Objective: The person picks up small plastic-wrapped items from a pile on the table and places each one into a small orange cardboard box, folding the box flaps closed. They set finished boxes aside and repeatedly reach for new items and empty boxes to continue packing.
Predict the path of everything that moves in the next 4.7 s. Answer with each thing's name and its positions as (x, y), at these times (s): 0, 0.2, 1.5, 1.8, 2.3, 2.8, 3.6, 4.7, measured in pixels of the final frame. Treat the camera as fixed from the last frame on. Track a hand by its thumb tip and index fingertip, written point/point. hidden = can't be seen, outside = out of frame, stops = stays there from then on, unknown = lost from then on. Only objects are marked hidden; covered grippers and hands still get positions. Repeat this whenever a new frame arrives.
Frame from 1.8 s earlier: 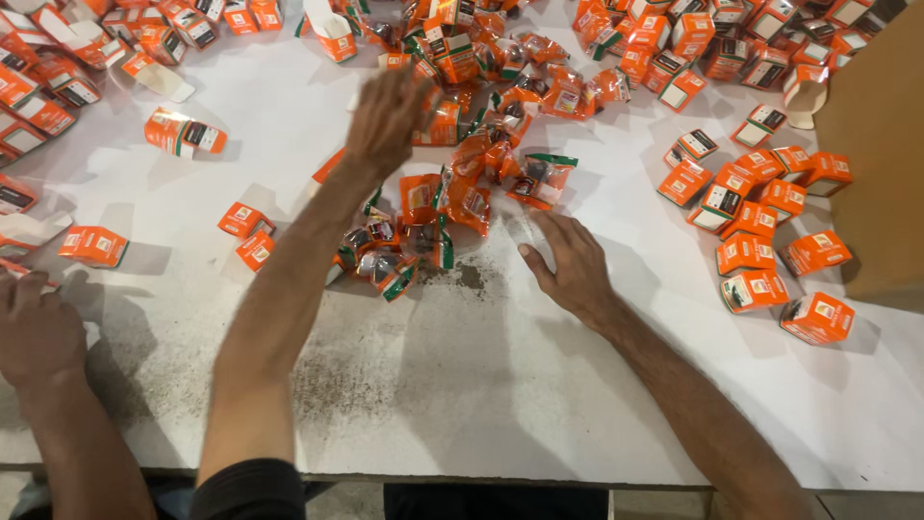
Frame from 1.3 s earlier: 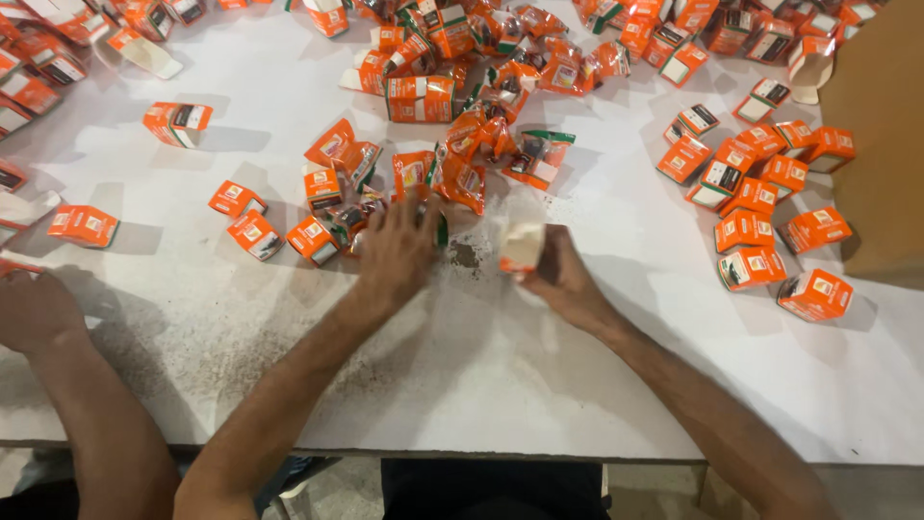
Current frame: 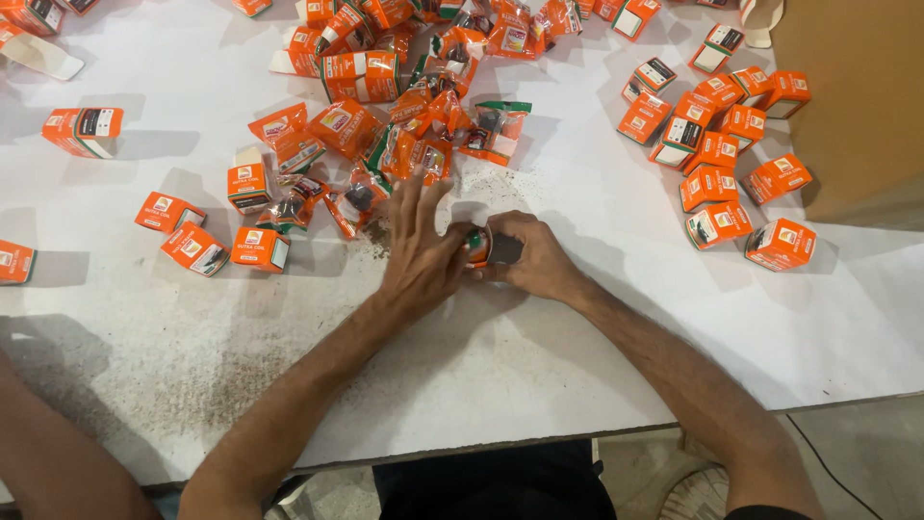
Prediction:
small orange cardboard box: (488, 248) (484, 250) (465, 253) (467, 254) (497, 216) (619, 123) stops
small orange cardboard box: (361, 77) (361, 77) (361, 77) (361, 77) (361, 77) (367, 69) (491, 232) (496, 239)
orange and clear plastic packet: (416, 156) (416, 156) (416, 156) (416, 156) (416, 156) (416, 156) (423, 161) (487, 231)
left hand: (469, 249)/(467, 221) (468, 241)/(460, 215) (462, 280)/(466, 247) (453, 271)/(459, 255) (428, 239)/(426, 222) (364, 103)/(380, 40) (419, 192)/(450, 150) (482, 253)/(483, 237)
right hand: (474, 279)/(477, 236) (470, 281)/(470, 235) (468, 279)/(496, 241) (465, 281)/(491, 238) (503, 252)/(492, 225) (488, 246)/(496, 196) (489, 263)/(499, 218) (478, 284)/(484, 233)

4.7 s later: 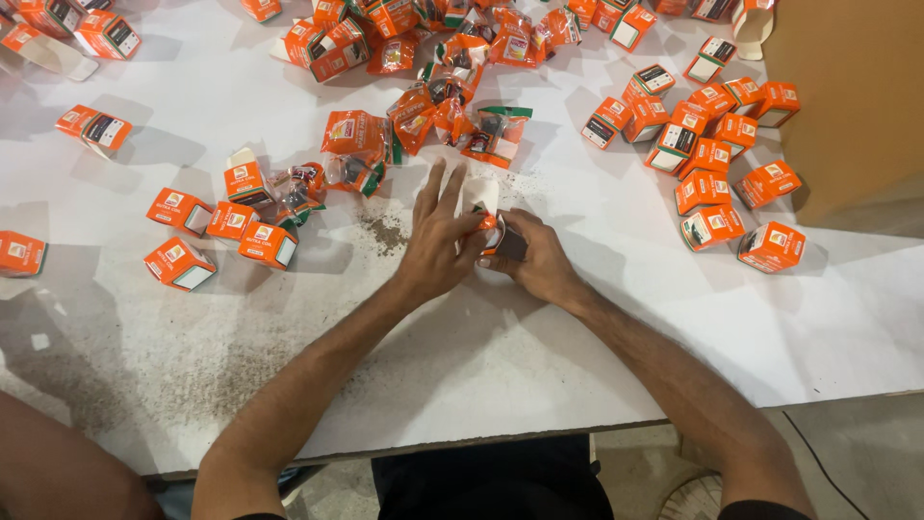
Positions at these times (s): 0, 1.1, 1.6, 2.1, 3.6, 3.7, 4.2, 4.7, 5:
small orange cardboard box: (494, 231) (477, 240) (484, 235) (488, 225) (600, 146) stops
small orange cardboard box: (339, 52) (339, 52) (339, 52) (339, 52) (504, 221) (504, 220) (508, 234) (503, 240) (486, 232)
orange and clear plastic packet: (495, 134) (495, 134) (495, 134) (495, 134) (501, 126) (489, 123) (485, 223) (488, 232) (481, 231)
left hand: (480, 236)/(481, 222) (475, 228)/(460, 230) (475, 247)/(478, 229) (471, 254)/(478, 231) (517, 134)/(505, 114) (509, 120)/(499, 102) (475, 243)/(490, 226) (495, 241)/(498, 227) (490, 226)/(482, 218)
right hand: (477, 264)/(483, 217) (480, 263)/(484, 231) (480, 260)/(505, 230) (495, 246)/(499, 226) (498, 252)/(505, 203) (499, 252)/(504, 210) (488, 261)/(493, 220) (486, 263)/(495, 219) (486, 264)/(503, 209)

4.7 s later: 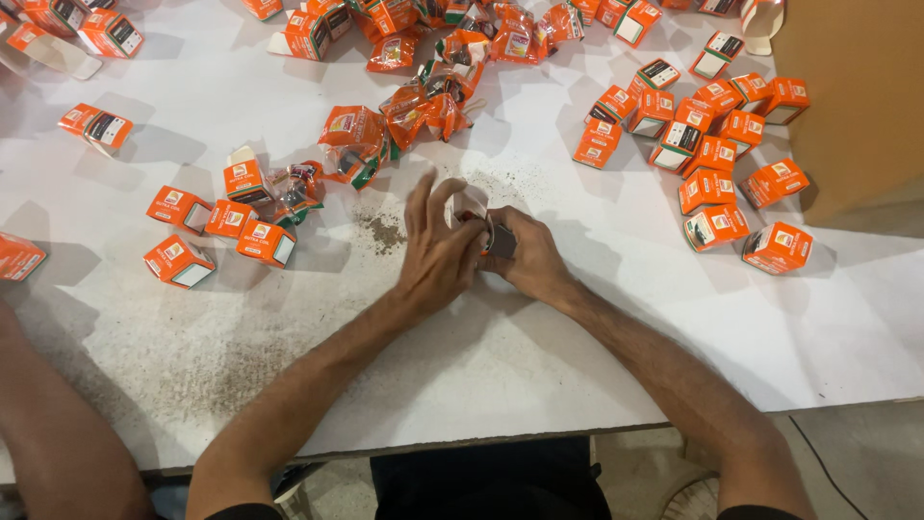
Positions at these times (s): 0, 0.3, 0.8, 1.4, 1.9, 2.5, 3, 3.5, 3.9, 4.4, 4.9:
small orange cardboard box: (489, 240) (473, 231) (469, 235) (471, 239) (466, 234) (465, 239) (467, 238) (477, 238) (477, 240) (569, 152) (569, 152)
small orange cardboard box: (306, 36) (306, 36) (306, 36) (306, 36) (306, 36) (306, 36) (306, 36) (306, 36) (306, 36) (295, 37) (285, 38)
left hand: (482, 241)/(484, 226) (477, 225)/(470, 216) (448, 221)/(462, 223) (451, 249)/(470, 217) (454, 227)/(462, 213) (458, 237)/(463, 217) (453, 225)/(464, 216) (460, 250)/(465, 232) (461, 266)/(466, 253) (331, 116)/(305, 88) (298, 72)/(292, 54)
right hand: (473, 263)/(483, 217) (473, 264)/(491, 207) (475, 262)/(475, 223) (478, 263)/(480, 229) (468, 262)/(480, 236) (474, 264)/(471, 243) (472, 264)/(472, 243) (473, 264)/(485, 230) (467, 265)/(478, 215) (499, 209)/(520, 151) (467, 217)/(484, 156)

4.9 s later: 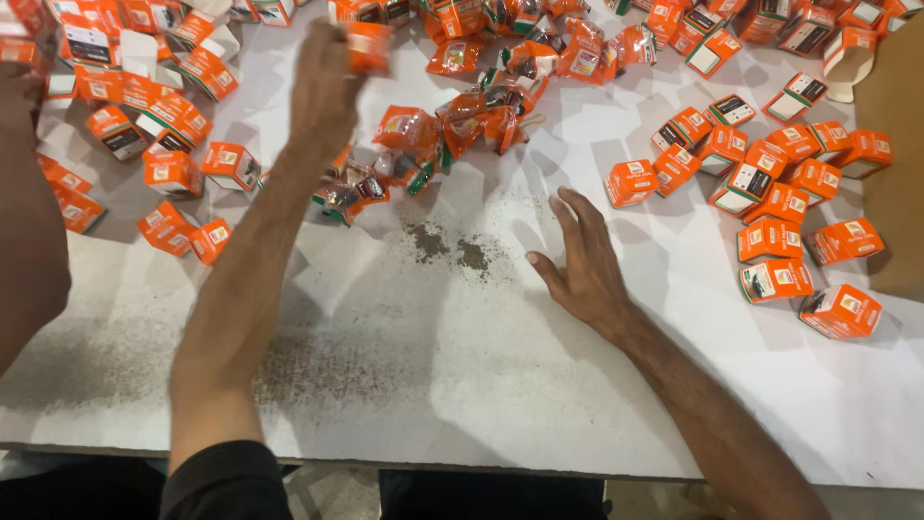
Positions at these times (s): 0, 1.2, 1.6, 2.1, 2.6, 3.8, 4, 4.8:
small orange cardboard box: (367, 48) (555, 298) (552, 303) (545, 296) (526, 287) (529, 292) (529, 290) (613, 182)
small orange cardboard box: hidden (371, 226) (371, 226) (371, 226) (371, 226) (371, 226) (371, 226) (372, 176)
orange and clear plastic packet: (351, 191) (532, 267) (528, 276) (516, 274) (514, 274) hidden hidden hidden
left hand: (369, 80)/(365, 61) (532, 288)/(531, 278) (530, 290)/(533, 270) (511, 274)/(497, 240) (518, 282)/(509, 273) (509, 302)/(526, 280) (513, 300)/(516, 290) (372, 159)/(360, 131)
right hand: (529, 255)/(557, 196) (528, 313)/(529, 279) (517, 316)/(526, 270) (516, 318)/(527, 267) (517, 317)/(542, 255) (518, 312)/(550, 279) (517, 312)/(548, 277) (520, 298)/(549, 245)

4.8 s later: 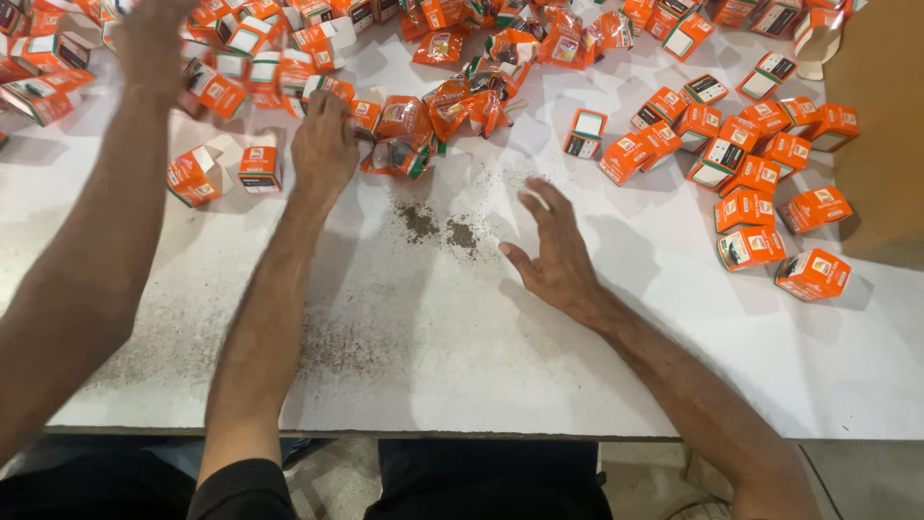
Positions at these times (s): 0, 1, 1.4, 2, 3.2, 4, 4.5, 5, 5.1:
small orange cardboard box: (354, 116) (503, 226) (517, 233) (520, 244) (493, 235) (504, 238) (547, 214) (610, 184) (610, 184)
small orange cardboard box: hidden (348, 249) (348, 249) (348, 249) (348, 249) (348, 249) (348, 249) (501, 251) (511, 235)
orange and clear plastic packet: (397, 157) (421, 174) (498, 226) (496, 233) (489, 235) hidden hidden hidden hidden
left hand: (360, 129)/(347, 101) (418, 202)/(438, 179) (481, 245)/(492, 236) (489, 256)/(496, 227) (470, 221)/(489, 225) (492, 248)/(494, 234) (441, 279)/(453, 236) (460, 227)/(488, 200) (440, 176)/(466, 128)
right hand: (501, 247)/(524, 191) (496, 259)/(504, 216) (498, 263)/(501, 227) (496, 269)/(502, 224) (494, 265)/(500, 228) (496, 263)/(528, 221) (531, 240)/(542, 207) (507, 253)/(497, 225) (515, 254)/(514, 212)

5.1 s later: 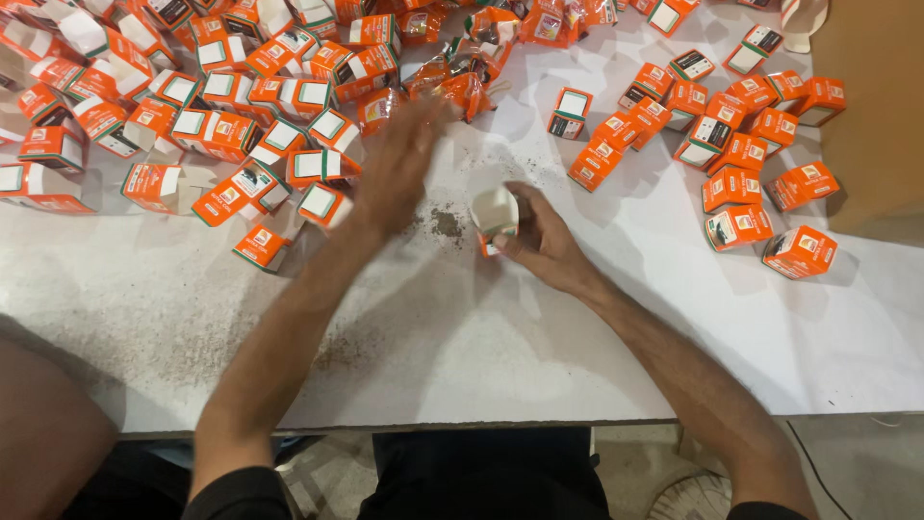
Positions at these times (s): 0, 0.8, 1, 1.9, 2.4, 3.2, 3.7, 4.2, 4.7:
small orange cardboard box: (495, 221) (517, 232) (515, 233) (485, 225) (489, 234) (489, 232) (564, 163) stops
small orange cardboard box: (325, 207) (325, 207) (325, 207) (325, 207) (325, 207) (325, 207) (357, 231) (507, 196) (504, 220)
orange and clear plastic packet: (381, 111) (497, 221) (500, 224) (482, 225) hidden hidden hidden hidden hidden
orange and clear plastic packet: (462, 94) (462, 94) (462, 94) (462, 94) (462, 94) (462, 94) (462, 94) (466, 74) (467, 212)
left hand: (420, 162)/(445, 110) (484, 242)/(495, 216) (485, 240)/(494, 206) (459, 211)/(480, 211) (489, 256)/(493, 228) (486, 263)/(486, 245) (365, 235)/(359, 212) (472, 114)/(478, 77) (461, 224)/(457, 203)
right hand: (500, 241)/(498, 197) (494, 252)/(495, 215) (491, 251)/(497, 211) (489, 257)/(493, 216) (491, 252)/(521, 216) (494, 257)/(490, 238) (487, 256)/(503, 188) (497, 227)/(517, 177) (494, 247)/(497, 205)

